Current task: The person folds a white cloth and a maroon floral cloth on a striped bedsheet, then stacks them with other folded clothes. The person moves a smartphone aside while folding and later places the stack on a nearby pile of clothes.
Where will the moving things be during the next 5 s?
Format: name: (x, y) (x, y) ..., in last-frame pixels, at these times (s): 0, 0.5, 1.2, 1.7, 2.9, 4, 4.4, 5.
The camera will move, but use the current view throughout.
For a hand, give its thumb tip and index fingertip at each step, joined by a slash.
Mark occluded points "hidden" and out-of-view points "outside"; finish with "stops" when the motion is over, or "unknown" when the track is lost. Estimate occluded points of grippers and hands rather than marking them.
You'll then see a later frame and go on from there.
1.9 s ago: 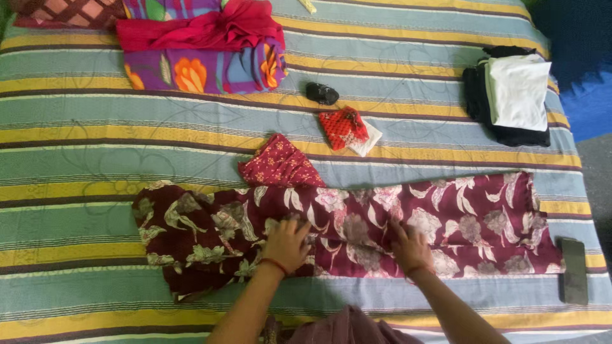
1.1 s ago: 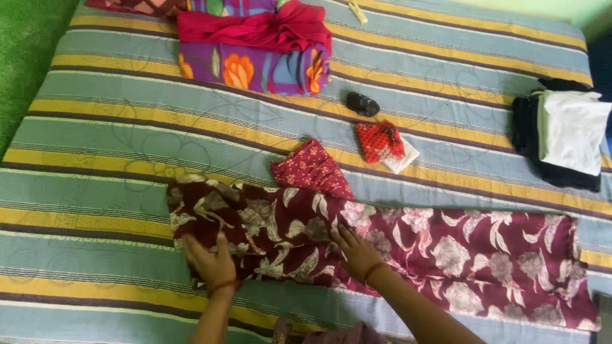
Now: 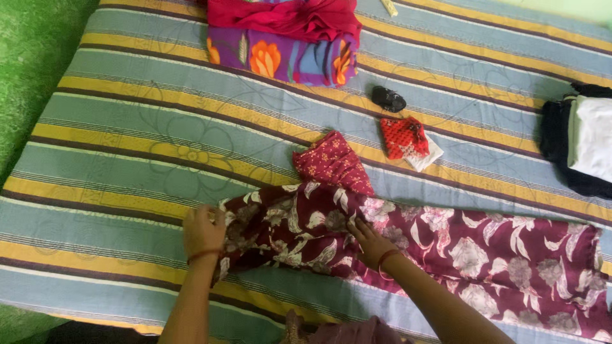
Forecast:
maroon floral cloth: (402, 250) (399, 247) (398, 242) (403, 247) (410, 272) (406, 253) stops
left hand: (232, 212)/(219, 217) (212, 170)/(211, 173) (192, 185)/(181, 180) (196, 243)/(188, 252) (252, 239)/(260, 235) (216, 202)/(209, 192) (241, 208)/(238, 191) (231, 215)/(228, 197)
right hand: (355, 257)/(349, 224) (356, 259)/(346, 225) (363, 257)/(347, 224) (364, 249)/(353, 224) (282, 256)/(285, 241) (364, 235)/(376, 211) (316, 270)/(291, 264) (339, 274)/(310, 261)

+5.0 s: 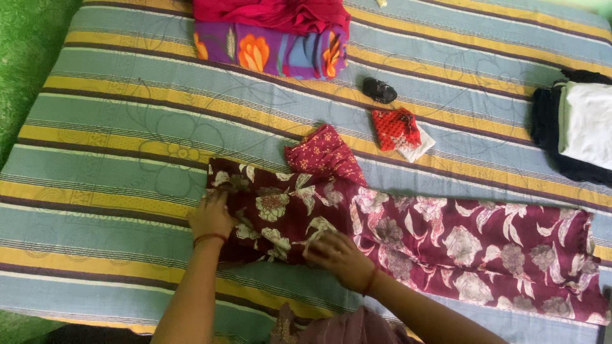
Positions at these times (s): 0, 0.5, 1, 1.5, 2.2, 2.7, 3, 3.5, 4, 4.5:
maroon floral cloth: (402, 239) (396, 236) (401, 235) (400, 238) (434, 251) (472, 260) (492, 259) (480, 247) (466, 240) (471, 245)
left hand: (226, 209)/(222, 191) (205, 246)/(193, 261) (236, 226)/(240, 225) (243, 206)/(242, 209) (284, 219)/(287, 207) (418, 272)/(413, 247) (465, 292)/(467, 247) (444, 259)/(424, 228) (379, 237)/(364, 239) (376, 256)/(356, 244)
right hand: (336, 263)/(307, 252) (337, 228)/(327, 211) (331, 231)/(322, 217) (331, 232)/(323, 221) (361, 240)/(356, 224) (418, 243)/(400, 248) (435, 243)/(427, 245) (569, 275)/(571, 281) (550, 282)/(550, 284) (569, 294)/(588, 294)

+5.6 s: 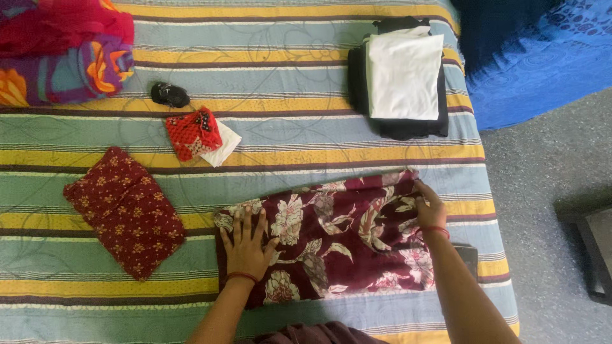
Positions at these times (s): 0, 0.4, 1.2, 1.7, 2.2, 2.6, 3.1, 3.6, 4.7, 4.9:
maroon floral cloth: (325, 239) (322, 240) (325, 243) (338, 261) (369, 257) (383, 234) (380, 235) (376, 244) (374, 221) (374, 222)
left hand: (278, 239)/(264, 210) (281, 270)/(271, 238) (236, 269)/(212, 258) (271, 280)/(263, 260) (311, 286)/(308, 257) (308, 275)/(308, 261) (307, 263)/(307, 253) (305, 262)/(305, 254) (292, 264)/(286, 246) (284, 270)/(286, 247)
right hand: (416, 198)/(417, 181) (350, 246)/(352, 218) (327, 301)/(326, 270) (278, 273)/(292, 238) (395, 242)/(392, 223) (440, 223)/(442, 218) (404, 227)/(413, 220) (400, 237)/(395, 233) (344, 261)/(344, 234) (365, 229)/(368, 225)

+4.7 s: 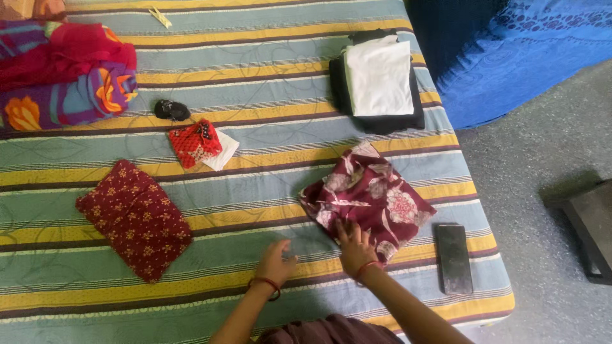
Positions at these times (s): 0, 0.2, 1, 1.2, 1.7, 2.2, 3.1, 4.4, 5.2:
maroon floral cloth: (367, 204) (367, 206) (367, 204) (366, 206) (366, 206) (364, 210) (357, 242) stops
stack of folded white and black clothes: (379, 81) (379, 81) (379, 81) (379, 81) (379, 81) (379, 81) (378, 84) (370, 205) (373, 199)
left hand: (295, 257)/(288, 241) (288, 261)/(288, 239) (286, 269)/(291, 241) (285, 270)/(291, 242) (286, 271)/(291, 240) (285, 272)/(291, 241) (281, 266)/(279, 217) (279, 267)/(275, 231) (266, 288)/(269, 251)
right hand: (344, 248)/(342, 223) (360, 217)/(363, 214) (337, 235)/(334, 236) (347, 236)/(351, 235) (329, 235)/(328, 213) (395, 188)/(398, 182) (402, 114)/(387, 122) (390, 224)/(386, 222) (360, 220)/(374, 195)

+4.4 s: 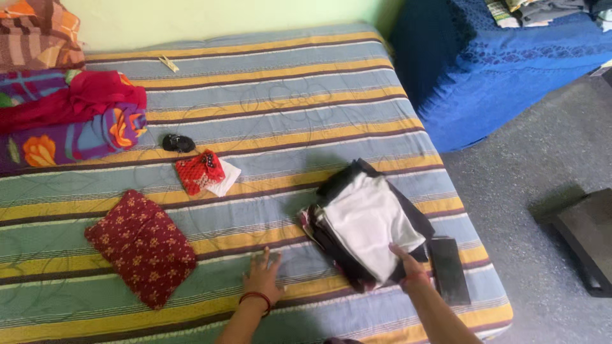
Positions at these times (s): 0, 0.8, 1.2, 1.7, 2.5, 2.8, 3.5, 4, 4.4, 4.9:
maroon floral cloth: (356, 263) (356, 263) (356, 263) (356, 263) (356, 263) (356, 263) (352, 261) (351, 261) (355, 255) (337, 242)
stack of folded white and black clothes: (369, 223) (371, 217) (370, 217) (371, 215) (372, 216) (372, 216) (372, 216) (370, 212) (373, 203) (369, 198)
left hand: (284, 289)/(279, 253) (271, 312)/(274, 274) (272, 313)/(275, 275) (269, 312)/(274, 276) (268, 313)/(273, 276) (268, 318)/(272, 277) (264, 315)/(270, 275) (267, 319)/(269, 276) (269, 320)/(271, 279) (319, 296)/(317, 273)
right hand: (391, 241)/(387, 240) (361, 238)/(372, 213) (362, 237)/(374, 213) (362, 236)/(374, 212) (348, 264)/(351, 234) (348, 267)/(352, 233) (397, 247)/(404, 251) (390, 229)/(378, 227) (388, 224)/(376, 224) (382, 205)/(369, 204)

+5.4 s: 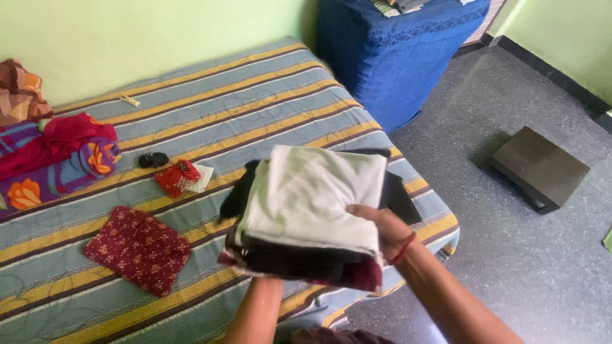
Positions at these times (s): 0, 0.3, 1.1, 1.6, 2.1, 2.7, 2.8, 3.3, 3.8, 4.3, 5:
maroon floral cloth: (311, 272) (339, 247) (491, 176) (492, 135) (472, 88) (469, 67) (472, 60) (460, 36) (432, 11) outside outside
stack of folded white and black clothes: (316, 205) (354, 178) (499, 114) (497, 81) (473, 43) (465, 28) (464, 19) outside outside outside outside
left hand: (268, 210)/(281, 199) (292, 172)/(310, 160) unknown
right hand: (350, 208)/(341, 210) (402, 190)/(387, 192) (558, 130)/(526, 128) (555, 85)/(531, 91) (528, 38)/(507, 49) (519, 13)/(495, 28) (520, 5)/(496, 19) outside outside outside outside

